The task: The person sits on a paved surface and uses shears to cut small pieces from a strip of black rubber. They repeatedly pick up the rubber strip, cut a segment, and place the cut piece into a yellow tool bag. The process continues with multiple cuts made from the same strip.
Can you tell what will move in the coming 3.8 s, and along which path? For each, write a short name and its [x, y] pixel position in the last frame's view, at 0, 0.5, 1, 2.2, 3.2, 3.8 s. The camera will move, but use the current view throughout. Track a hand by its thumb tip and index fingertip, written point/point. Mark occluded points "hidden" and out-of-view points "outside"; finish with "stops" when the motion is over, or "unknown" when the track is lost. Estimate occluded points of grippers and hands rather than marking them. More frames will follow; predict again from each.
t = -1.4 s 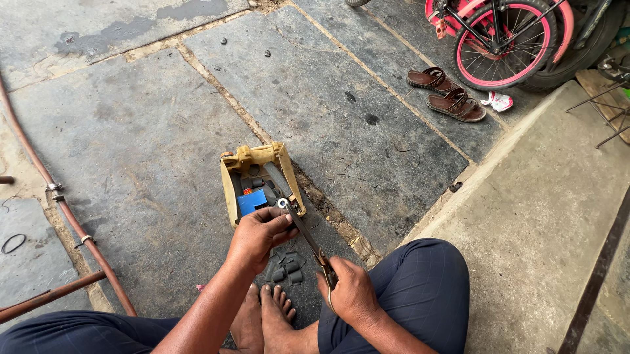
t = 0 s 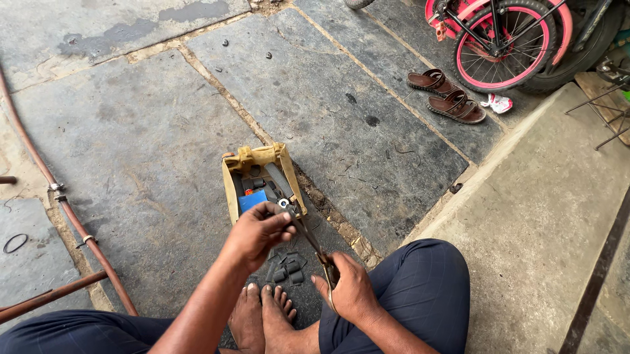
large metal shears: [318, 253] [321, 250] [317, 255] [350, 226] [329, 241] [313, 251]
small black rubber piece: [291, 222] [301, 238] [281, 231] hidden hidden hidden
left hand: [285, 215]/[284, 215] [303, 226]/[304, 229] [292, 236]/[295, 235] [293, 267]/[301, 264] [280, 211]/[284, 211] [286, 218]/[288, 221]
right hand: [314, 278]/[327, 262] [316, 275]/[329, 260] [324, 277]/[331, 260] [341, 247]/[348, 250] [323, 264]/[337, 251] [309, 278]/[324, 262]

